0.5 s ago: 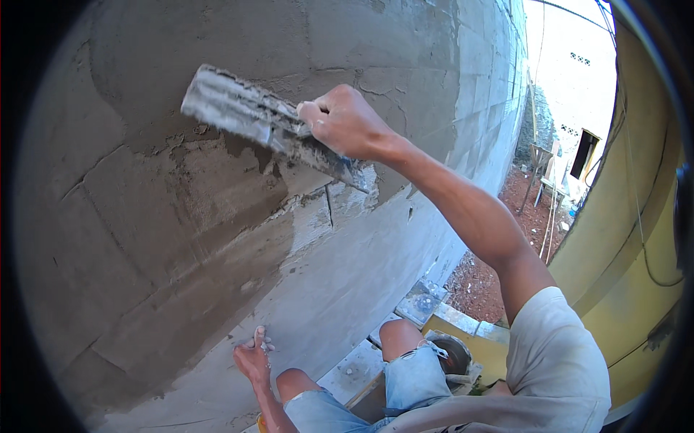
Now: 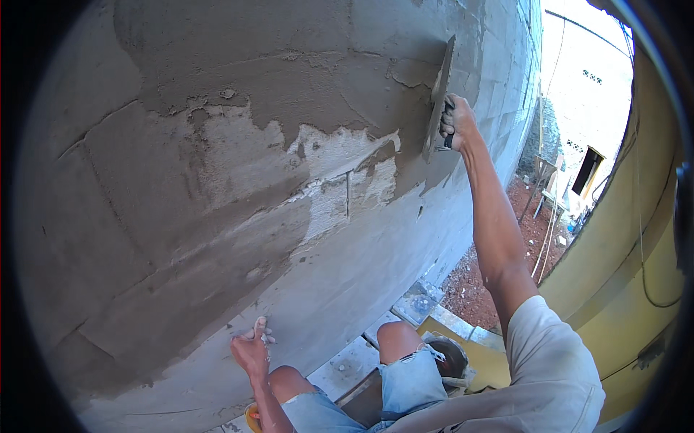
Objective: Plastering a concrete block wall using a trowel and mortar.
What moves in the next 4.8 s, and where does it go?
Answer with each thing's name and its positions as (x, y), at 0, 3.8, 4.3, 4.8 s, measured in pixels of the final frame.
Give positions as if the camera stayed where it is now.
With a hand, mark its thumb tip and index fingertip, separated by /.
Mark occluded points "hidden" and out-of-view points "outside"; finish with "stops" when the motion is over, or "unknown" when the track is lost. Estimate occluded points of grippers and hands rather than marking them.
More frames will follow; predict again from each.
rectangular plastering trowel: (440, 100) (463, 92) (444, 50) outside
left hand: (260, 316)/(268, 332) (169, 390)/(160, 394) (168, 379)/(158, 382) (173, 384)/(156, 376)
right hand: (448, 92)/(450, 104) (488, 96)/(475, 100) (460, 35)/(453, 49) outside

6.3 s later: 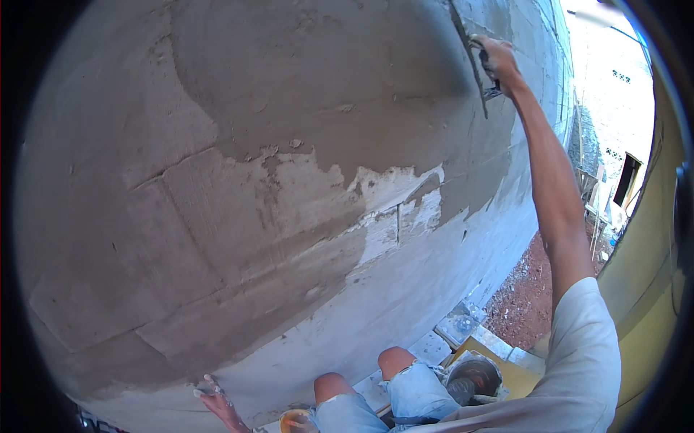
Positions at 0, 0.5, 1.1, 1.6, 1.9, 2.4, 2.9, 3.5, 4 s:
rectangular plastering trowel: (472, 56) (365, 238) (323, 386) (314, 399) (312, 406) (334, 396) (349, 390) (377, 372) (459, 366)
left hand: (211, 377)/(197, 379) (205, 382)/(212, 390) (203, 375)/(202, 386) (200, 380)/(199, 378) (169, 395)/(165, 389) (194, 385)/(183, 392) (269, 411)/(272, 405) (331, 394)/(332, 396) (355, 399)/(348, 398)
right hand: (478, 33)/(476, 50) (384, 213)/(396, 212) (344, 370)/(346, 362) (328, 394)/(333, 388) (321, 404)/(322, 398) (343, 393)/(345, 388) (362, 390)/(366, 382) (393, 371)/(396, 362) (470, 371)/(476, 369)

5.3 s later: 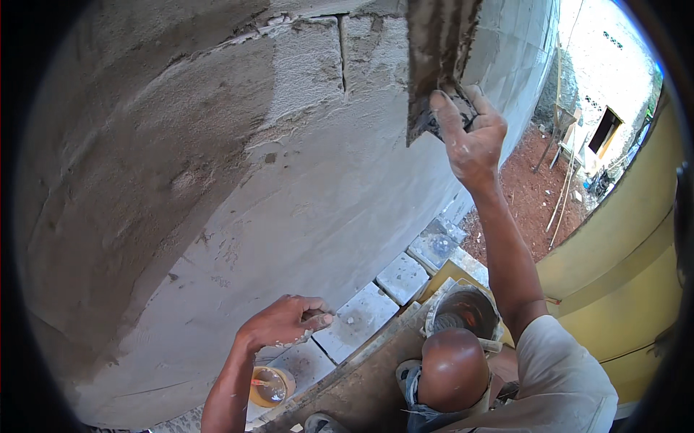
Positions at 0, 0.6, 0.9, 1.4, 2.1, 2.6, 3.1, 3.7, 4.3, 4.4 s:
rectangular plastering trowel: (439, 54) (458, 49) (312, 79) (464, 97) (396, 273) (348, 346) (330, 350) (411, 285) (541, 291) (542, 291)
left hand: (331, 316)/(327, 315) (316, 312)/(314, 305) (328, 313)/(322, 310) (337, 311)/(332, 311) (212, 403)/(217, 408) (246, 400)/(240, 400) (303, 398)/(304, 404) (381, 355)/(375, 357) (474, 351)/(481, 341) (475, 345)/(482, 334)
right hand: (434, 91)/(438, 91) (456, 35)/(468, 50) (350, 104)/(370, 106) (462, 85)/(466, 95) (407, 267)/(409, 248) (361, 345)/(357, 329) (339, 347)/(347, 333) (439, 293)/(442, 287) (552, 294)/(550, 298) (553, 293)/(551, 298)

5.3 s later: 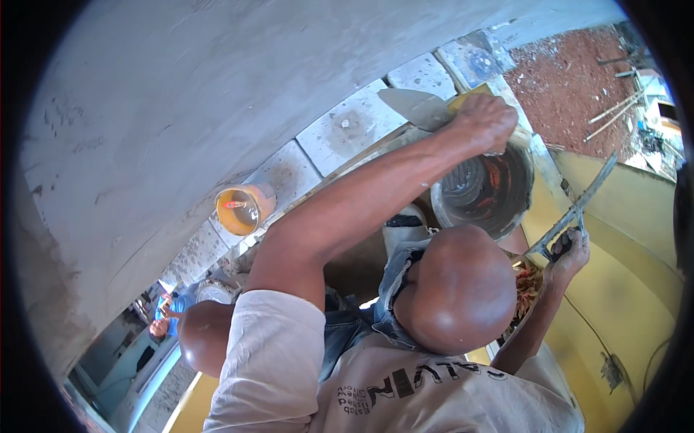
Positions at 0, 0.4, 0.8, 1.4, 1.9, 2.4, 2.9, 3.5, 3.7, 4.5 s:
rectangular plastering trowel: (570, 212) (582, 191) (566, 124) (475, 47) (480, 70) (463, 103) (474, 93) (407, 112) (408, 107) (229, 227)
small mortar-coated bucket: (483, 189) (460, 173) (285, 219) (127, 340) (155, 356) (180, 307) (194, 267) stops
pointed trowel with wooden handle: (447, 117) (434, 139) (281, 212) (112, 375) (133, 391) (177, 331) (195, 297) (191, 300) (182, 304) (155, 376)
left hand: (496, 135)/(495, 130) (493, 166)/(489, 156) (301, 228)/(305, 204) (108, 354)/(90, 332) (124, 375)/(129, 379) (166, 313)/(170, 313) (189, 278)/(192, 278) (180, 282)/(182, 281) (170, 285)/(175, 282) (168, 380)/(166, 370)
right hand: (575, 227)/(572, 232) (581, 202)/(577, 207) (579, 165)/(573, 168) (504, 85)/(504, 93) (498, 78)/(504, 87) (475, 114)/(485, 108) (507, 148)/(518, 145) (416, 100)/(435, 93) (431, 96)/(432, 82) (253, 186)/(244, 166)

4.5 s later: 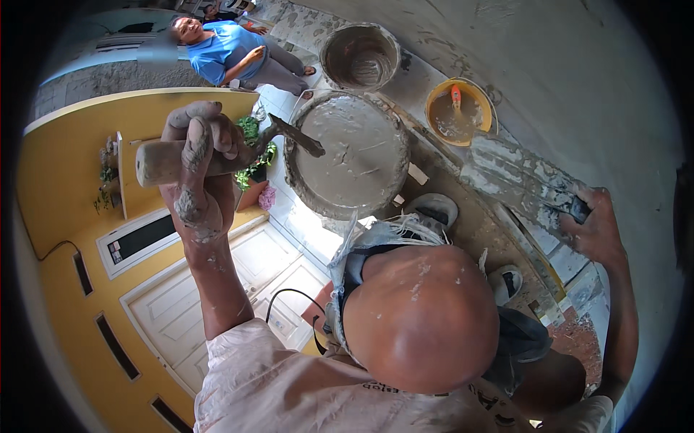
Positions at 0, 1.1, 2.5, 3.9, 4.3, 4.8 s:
rectangular plastering trowel: (531, 186) (513, 168) (400, 146) (360, 169) stops
pointed trowel with wooden handle: (249, 149) (319, 259) stops
left hand: (194, 129)/(213, 107) (229, 161)/(229, 154) (284, 106)/(284, 103) (369, 139)/(366, 75) (520, 291)/(526, 259) (519, 235)/(531, 211)
right hand: (568, 218)/(574, 193) (549, 194)/(551, 181) (437, 165)/(443, 151) (516, 195)/(504, 189) (507, 201)/(500, 205) (507, 198)/(499, 213)

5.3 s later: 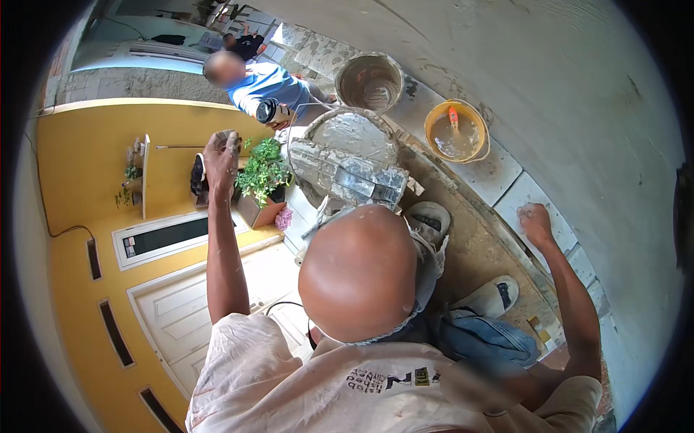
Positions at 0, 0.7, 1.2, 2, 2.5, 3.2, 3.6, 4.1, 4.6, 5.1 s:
drink cup with black lid and straw: (273, 113) (274, 128) (235, 109) (304, 24) (404, 79) (437, 323) (428, 316) (433, 306) (441, 309) (330, 124)
left hand: (234, 126)/(236, 127) (293, 124)/(282, 120) (250, 106)/(240, 101) (336, 21)/outside (426, 142)/(401, 44) (208, 331)/(532, 234) (409, 262)/(458, 246) (442, 240)/(462, 216) (450, 210)/(476, 158) (357, 159)/(347, 74)
right hand: (519, 211)/(520, 212) (545, 215)/(545, 201) (540, 214)/(542, 203) (538, 205)/(539, 197) (537, 199)/(539, 195) (535, 206)/(536, 200) (531, 205)/(530, 196) (539, 212)/(537, 209) (543, 208)/(542, 209) (540, 214)/(542, 213)

